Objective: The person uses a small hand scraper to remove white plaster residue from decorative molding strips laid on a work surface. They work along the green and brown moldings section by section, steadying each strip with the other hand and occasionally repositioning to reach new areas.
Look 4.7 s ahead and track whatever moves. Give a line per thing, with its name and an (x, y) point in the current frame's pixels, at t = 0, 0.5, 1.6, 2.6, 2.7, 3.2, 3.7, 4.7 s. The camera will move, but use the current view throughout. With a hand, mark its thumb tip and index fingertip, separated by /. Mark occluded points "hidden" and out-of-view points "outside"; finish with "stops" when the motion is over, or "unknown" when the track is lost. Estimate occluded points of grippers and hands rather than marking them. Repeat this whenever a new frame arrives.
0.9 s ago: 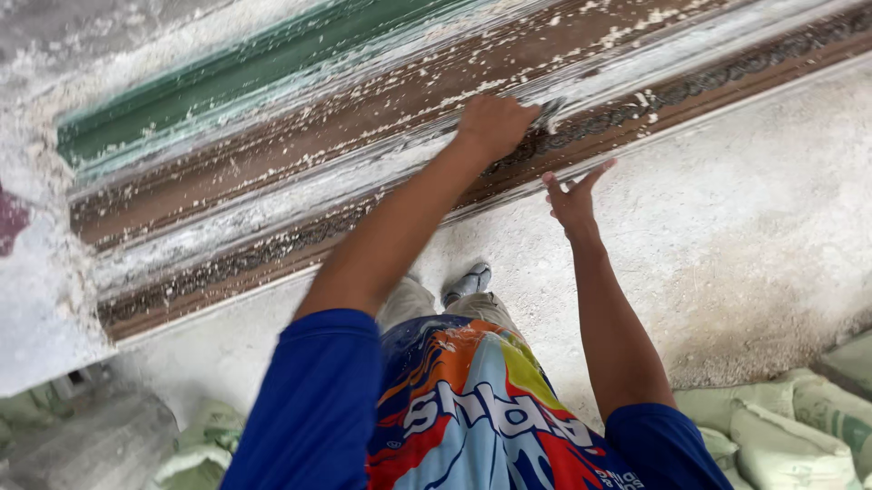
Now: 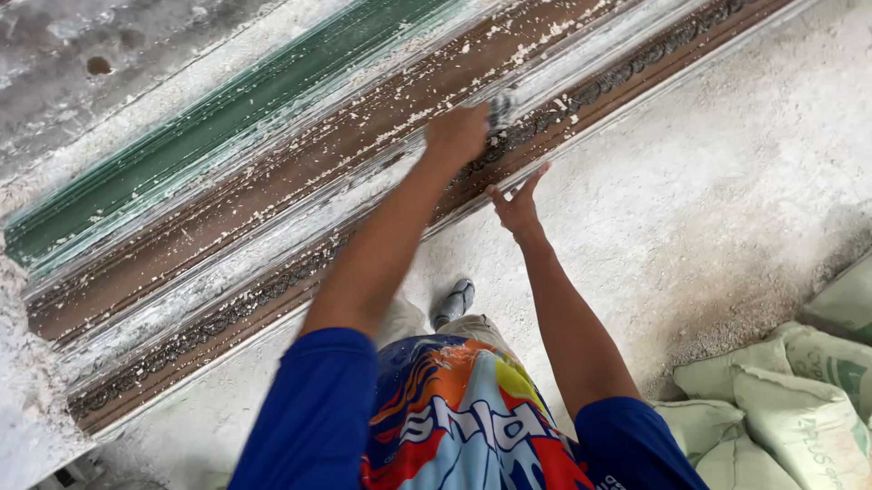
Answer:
small gray hand scraper: (497, 112) (480, 133) (593, 68) (705, 18) (659, 34) (604, 44) (479, 120) (614, 46)
left hand: (487, 122)/(486, 112) (466, 142)/(469, 138) (575, 74)/(570, 84) (676, 27)/(669, 31) (640, 41)/(633, 42) (596, 56)/(577, 63) (488, 124)/(467, 120) (600, 56)/(605, 42)
right hand: (478, 170)/(559, 143) (483, 180)/(557, 152) (629, 114)/(654, 98) (688, 56)/(749, 38) (691, 49)/(758, 25) (699, 41)/(757, 27) (686, 52)/(751, 31) (706, 50)/(790, 6)

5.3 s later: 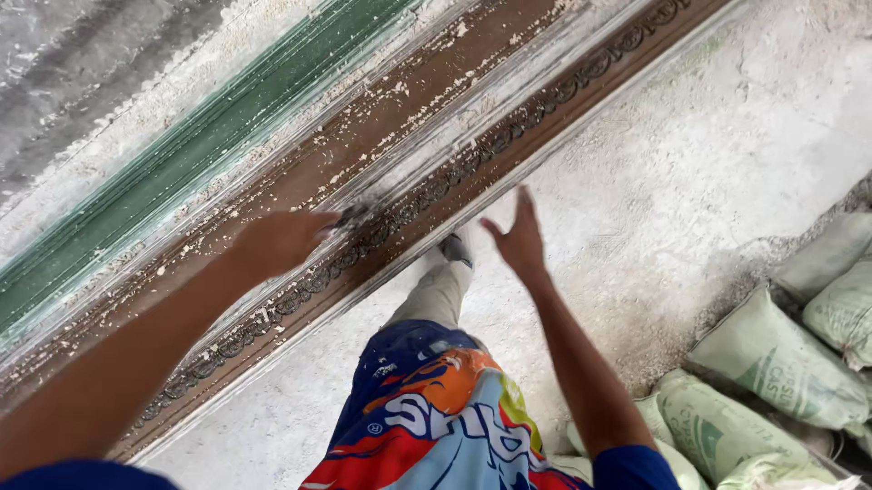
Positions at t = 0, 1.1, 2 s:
small gray hand scraper: (350, 216) (380, 230) (434, 142)
left hand: (326, 236)/(339, 220) (351, 264)/(368, 235) (427, 154)/(410, 154)
right hand: (473, 210)/(528, 166) (539, 156)/(585, 79) (590, 103)/(626, 17)

